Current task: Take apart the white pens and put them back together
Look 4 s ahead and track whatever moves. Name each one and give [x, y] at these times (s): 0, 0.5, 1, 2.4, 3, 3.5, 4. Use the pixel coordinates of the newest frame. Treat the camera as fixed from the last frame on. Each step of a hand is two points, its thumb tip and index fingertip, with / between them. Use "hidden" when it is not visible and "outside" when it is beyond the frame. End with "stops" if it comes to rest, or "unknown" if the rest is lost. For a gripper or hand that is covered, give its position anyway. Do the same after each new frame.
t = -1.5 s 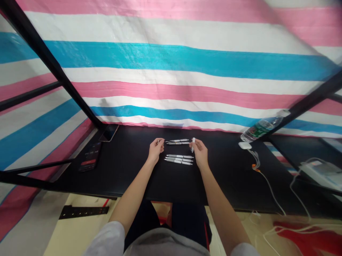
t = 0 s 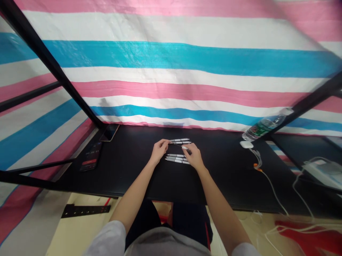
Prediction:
left hand: [170, 141]/[171, 144] [169, 140]/[170, 143] [172, 143]/[172, 145] [165, 138]/[166, 138] [164, 138]/[163, 143] [165, 138]/[164, 140] [166, 139]/[165, 140]

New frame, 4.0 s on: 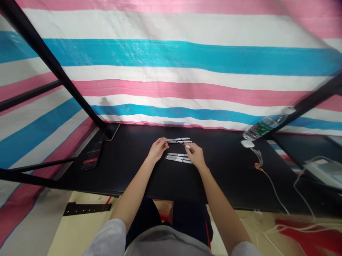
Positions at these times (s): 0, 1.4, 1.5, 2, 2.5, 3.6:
grey pen grip section: [169, 141] [174, 144] [173, 143] [173, 144] [174, 146] [173, 143]
left hand: [167, 138]/[165, 139] [173, 143]/[173, 143] [172, 143]/[172, 142] [172, 144]/[173, 143] stops

